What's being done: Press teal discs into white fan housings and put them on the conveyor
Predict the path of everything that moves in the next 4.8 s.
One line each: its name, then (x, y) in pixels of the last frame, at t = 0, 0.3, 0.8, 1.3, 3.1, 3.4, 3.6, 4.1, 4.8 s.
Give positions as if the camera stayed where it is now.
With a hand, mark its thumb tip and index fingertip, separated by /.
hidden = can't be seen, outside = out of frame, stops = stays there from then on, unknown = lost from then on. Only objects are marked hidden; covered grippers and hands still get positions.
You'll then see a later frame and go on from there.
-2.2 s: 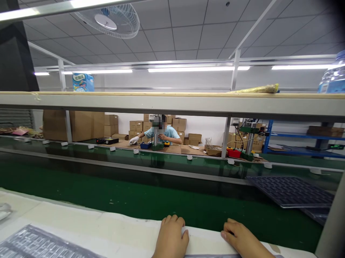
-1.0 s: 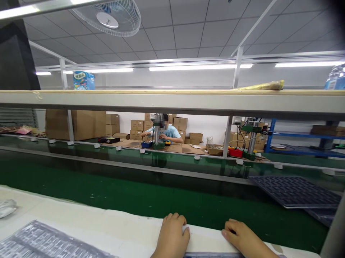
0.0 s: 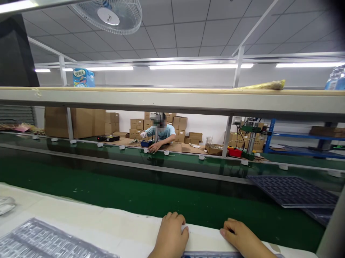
white fan housing: hidden hidden hidden hidden outside outside (242, 245) (159, 228) outside
left hand: (189, 227)/(185, 226) (189, 227)/(186, 226) (189, 227)/(186, 226) (189, 227)/(186, 226) (198, 208)/(195, 215) outside (202, 256)/outside (148, 217)/(160, 221) (167, 247)/(177, 239)
right hand: (222, 229)/(231, 240) (222, 229)/(231, 239) (222, 228)/(232, 238) (222, 229)/(231, 239) outside outside outside/(266, 221) (173, 251)/(172, 247) outside

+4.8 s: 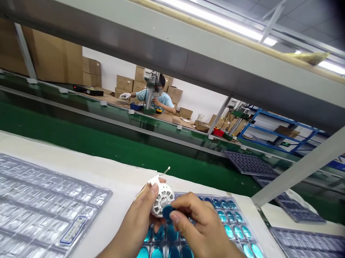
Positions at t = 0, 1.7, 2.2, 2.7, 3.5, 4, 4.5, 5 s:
white fan housing: (163, 199) (183, 174) (199, 169) stops
white fan housing: hidden (336, 246) (336, 246) (344, 248) (143, 184) (157, 195) (160, 200) (162, 203)
teal disc: (168, 212) (182, 180) hidden hidden hidden hidden hidden hidden
teal disc: hidden hidden hidden hidden (161, 199) (170, 204) (164, 205) (162, 206)
right hand: (170, 215)/(168, 214) (182, 185)/(186, 170) (265, 187)/(270, 179) (313, 230)/(344, 236) (162, 201)/(161, 201) (175, 203)/(178, 203) (169, 205)/(167, 205) (165, 205)/(168, 187)

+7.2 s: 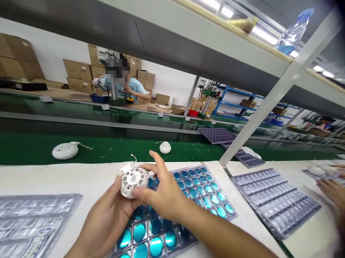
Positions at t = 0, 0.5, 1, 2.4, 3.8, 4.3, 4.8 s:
white fan housing: (134, 182) (123, 182) (122, 183) (128, 187) (178, 146) stops
white fan housing: hidden hidden (264, 182) (264, 182) (264, 182) (266, 179) (256, 166)
left hand: (126, 174)/(137, 167) (118, 171)/(128, 174) (118, 173)/(128, 169) (125, 179)/(133, 168) unknown
right hand: (138, 186)/(151, 154) (150, 185)/(150, 182) (154, 172)/(150, 173) (137, 188)/(131, 185) (208, 158)/(208, 144) (260, 171)/(264, 170) (251, 168)/(263, 151)

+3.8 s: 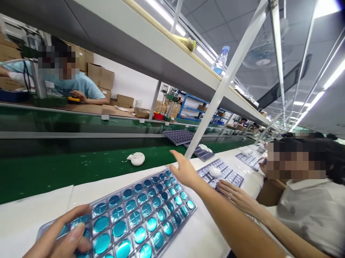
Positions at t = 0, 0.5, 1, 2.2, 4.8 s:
white fan housing: (215, 172) (216, 171) (208, 162) (47, 237) (44, 142)
white fan housing: hidden (226, 188) (226, 188) (226, 188) (213, 182)
right hand: (170, 164)/(170, 150) (212, 166)/(215, 164) (206, 165)/(212, 149) (110, 238)/(112, 237) (207, 182)/(217, 167)

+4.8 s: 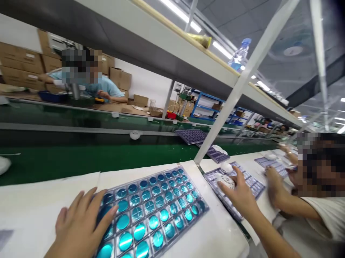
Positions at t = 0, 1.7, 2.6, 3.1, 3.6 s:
white fan housing: (226, 183) (106, 216) (98, 212) (96, 184) (94, 162)
teal disc: hidden (116, 220) (93, 210) hidden hidden
right hand: (220, 181)/(232, 168) (122, 217)/(118, 217) unknown

